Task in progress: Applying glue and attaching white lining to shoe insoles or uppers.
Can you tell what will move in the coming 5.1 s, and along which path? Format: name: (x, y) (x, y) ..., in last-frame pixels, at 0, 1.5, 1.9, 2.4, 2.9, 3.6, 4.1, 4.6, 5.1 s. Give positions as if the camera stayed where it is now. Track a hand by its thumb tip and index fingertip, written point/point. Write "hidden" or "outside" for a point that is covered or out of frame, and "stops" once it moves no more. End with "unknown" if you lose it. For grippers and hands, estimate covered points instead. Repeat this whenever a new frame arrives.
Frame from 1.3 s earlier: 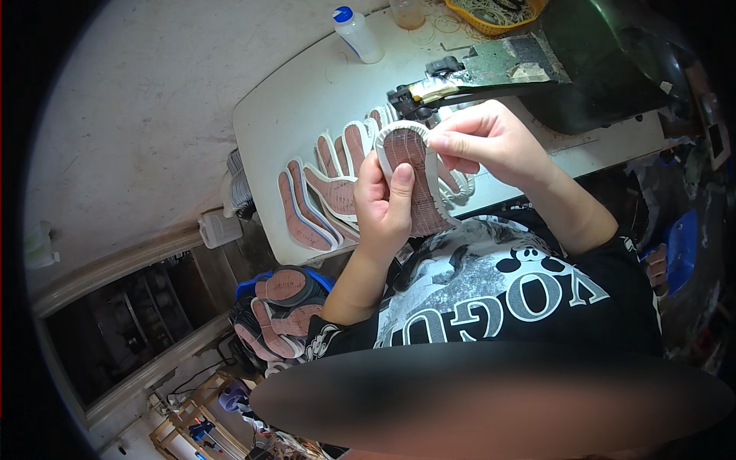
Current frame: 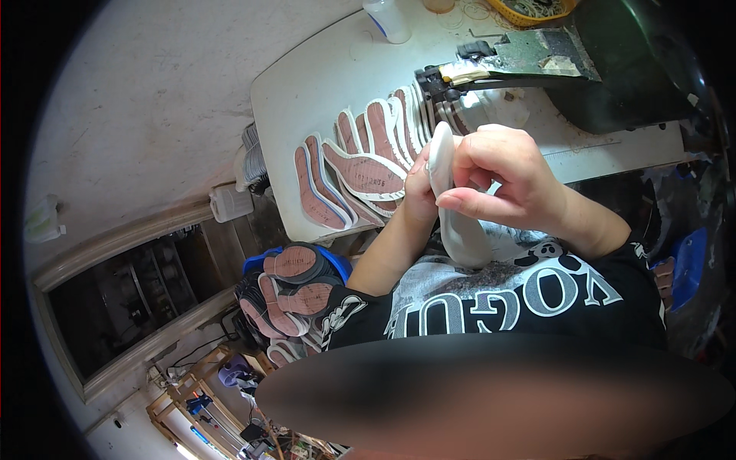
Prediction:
pink insole with folded white edging: (451, 193) (456, 143) (469, 139) (452, 150) (459, 158) (407, 168) (357, 173) (379, 165) (407, 149)
left hand: (438, 161)/(473, 157) (465, 148)/(458, 123) (471, 152)/(468, 126) (468, 149)/(457, 133) (469, 143)/(450, 120) (326, 179)/(313, 170) (347, 176)/(340, 166) (359, 168)/(357, 162) (323, 168)/(311, 150)
right hand: (443, 206)/(476, 184) (486, 120)/(495, 121) (489, 116)/(495, 109) (487, 99)/(492, 109) (476, 109)/(480, 115) (427, 205)/(428, 190) (375, 192)/(355, 137) (401, 184)/(401, 145) (451, 202)/(445, 170)

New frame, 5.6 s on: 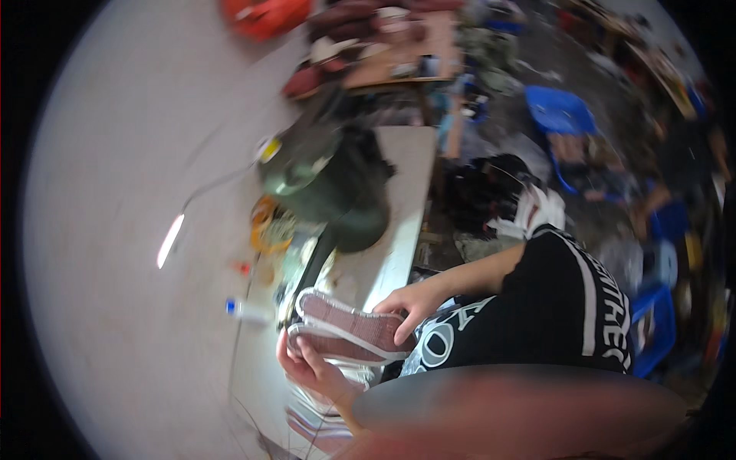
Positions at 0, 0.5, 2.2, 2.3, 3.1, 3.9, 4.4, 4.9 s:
pink insole with folded white edging: (354, 323) (387, 288) (384, 330) (384, 332) (339, 375) (338, 383) (346, 374) (349, 371)
pink insole with folded white edging: (336, 346) (376, 307) (370, 353) (369, 355) (305, 384) (303, 381) (312, 379) (321, 377)
stack of white-edged insoles: (333, 383) (333, 383) (333, 383) (333, 383) (333, 383) (333, 354) (344, 357) (344, 349)
left hand: (299, 342)/(282, 333) (349, 285)/(337, 273) (332, 373)/(325, 365) (332, 377)/(326, 369) (318, 397)/(312, 394) (306, 398)/(307, 399) (314, 386)/(318, 382) (338, 382)/(332, 389)
right hand: (400, 343)/(377, 333) (413, 320)/(396, 316) (397, 349)/(369, 333) (397, 349)/(368, 334) (348, 395)/(312, 372) (353, 341)/(348, 315) (358, 340)/(355, 337) (365, 376)/(345, 354)

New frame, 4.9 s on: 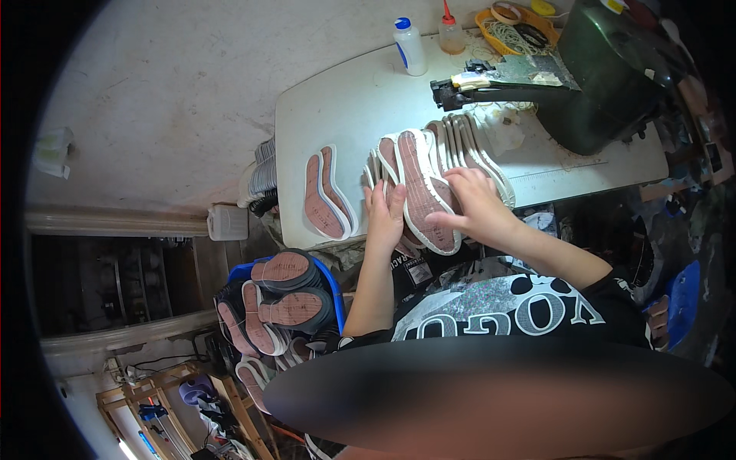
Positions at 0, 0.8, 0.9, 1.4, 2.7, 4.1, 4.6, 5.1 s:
stack of white-edged insoles: (446, 172) (454, 181) (455, 179) (449, 178) (439, 184) (439, 183) (448, 181) (433, 186)
small bunch of white-edged insoles: hidden (548, 177) (551, 175) (531, 187) (489, 164) (480, 161) hidden hidden
pair of white-lined insoles: hidden hidden hidden hidden hidden (373, 202) (377, 189) (326, 252)
left hand: (402, 188)/(380, 183) (434, 195)/(405, 169) (438, 194)/(412, 167) (471, 174)/(481, 155) (461, 187)/(457, 172) (426, 174)/(405, 166) (355, 174)/(352, 169) (310, 228)/(320, 219)
right hand: (437, 216)/(446, 178) (578, 230)/(568, 184) (579, 228)/(570, 182) (559, 229)/(547, 191) (520, 206)/(506, 168) (482, 201)/(491, 162) (483, 201)/(503, 153) (469, 194)/(483, 151)

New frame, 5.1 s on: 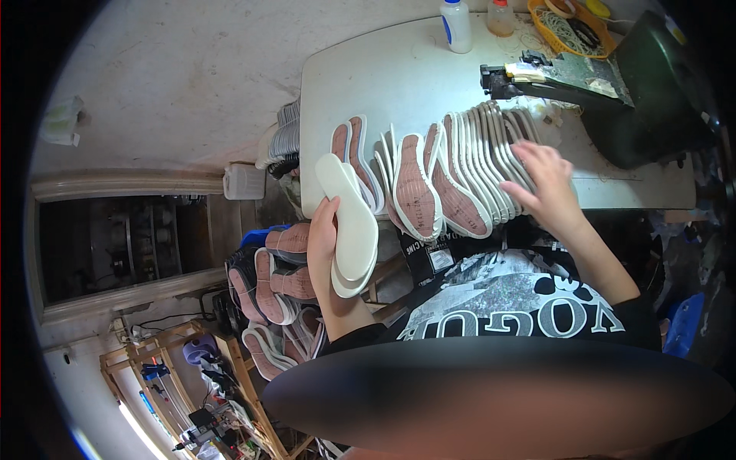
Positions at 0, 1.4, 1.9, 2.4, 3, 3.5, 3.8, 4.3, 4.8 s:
stack of white-edged insoles: (471, 172) (489, 168) (490, 166) (487, 166) (487, 168) (486, 165) (455, 175) (487, 187) (479, 195)
pair of white-lined insoles: (350, 224) (387, 200) (389, 184) (390, 187) (392, 183) (394, 165) (380, 177) hidden hidden
left hand: (336, 199)/(346, 190) (382, 176)/(389, 173) (396, 164)/(383, 162) (403, 160)/(374, 144) (401, 172)/(377, 147) (404, 142)/(383, 139) (387, 159)/(379, 162) (413, 186)/(405, 176) (409, 211)/(401, 183)
right hand: (508, 188)/(527, 145) (437, 171)/(444, 149) (430, 174)/(436, 149) (437, 179)/(439, 145) (415, 199)/(427, 154) (407, 214)/(421, 157) (508, 163)/(525, 126) (547, 174)/(539, 183) (513, 195)/(499, 172)

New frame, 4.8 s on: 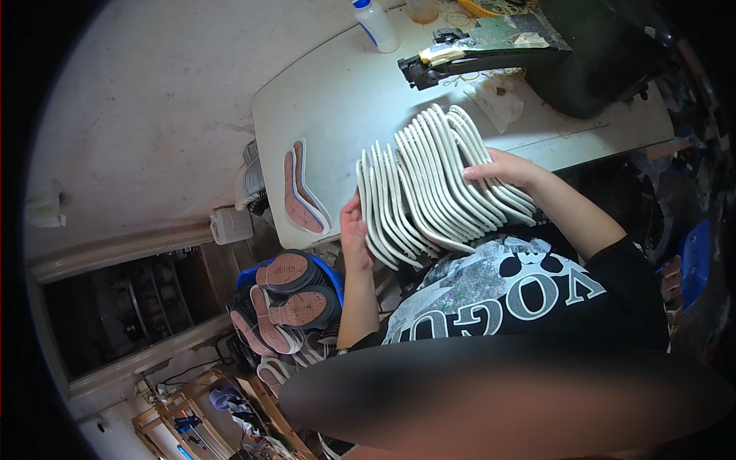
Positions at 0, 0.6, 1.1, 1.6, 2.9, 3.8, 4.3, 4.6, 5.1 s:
stack of white-edged insoles: (437, 186) (398, 181) (393, 150) (394, 152) (390, 159) (378, 141) (366, 165) (377, 159) (392, 156)
left hand: (371, 221)/(360, 195) (368, 221)/(326, 173) (369, 186)/(322, 138) (359, 197)/(332, 137) (363, 197)/(328, 145) (353, 163)/(340, 133) (335, 186)/(333, 152) (320, 162)/(325, 156) (351, 142)/(331, 147)
right hand: (466, 178)/(451, 159) (461, 212)/(432, 137) (440, 178)/(426, 134) (439, 176)/(428, 135) (440, 183)/(430, 145) (403, 163)/(403, 115) (393, 190)/(376, 134) (388, 131)/(399, 142) (407, 148)/(423, 139)

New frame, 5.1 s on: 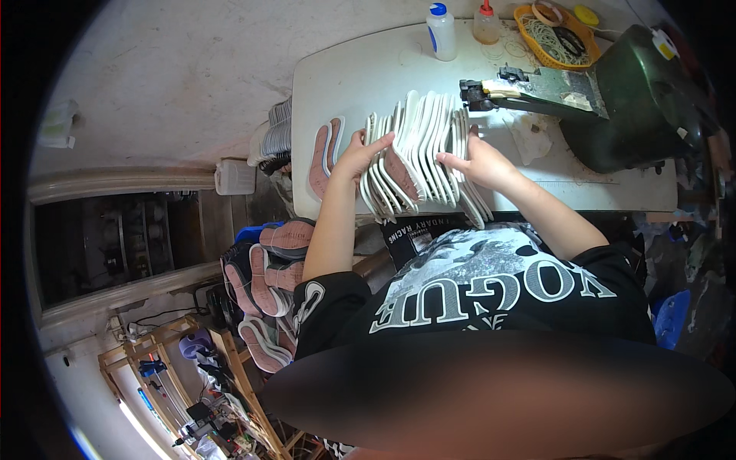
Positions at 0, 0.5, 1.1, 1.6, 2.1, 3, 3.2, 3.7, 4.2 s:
stack of white-edged insoles: (421, 155) (424, 156) (425, 153) (426, 155) (417, 155) (402, 152) stops
white-lined insole: hidden (374, 160) (334, 153) (366, 165) (358, 167) hidden hidden hidden hidden
pink insole with loose white lining: (335, 146) (335, 146) (335, 146) (335, 146) (335, 146) (414, 155) (467, 153) (460, 127) (479, 114)
left hand: (391, 135)/(367, 131) (385, 154)/(349, 127) (334, 130)/(330, 127) (372, 123)/(363, 129) (328, 133)/(319, 130) (388, 147)/(394, 132) (458, 144)/(463, 131) (466, 116)/(459, 103) (481, 79)/(468, 75)
right hand: (442, 155)/(455, 149) (447, 174)/(468, 143) (468, 178)/(482, 133) (473, 175)/(488, 138) (470, 167)/(489, 133) (493, 169)/(469, 177) (483, 142)/(446, 145) (466, 145)/(474, 158) (495, 143)/(481, 144)

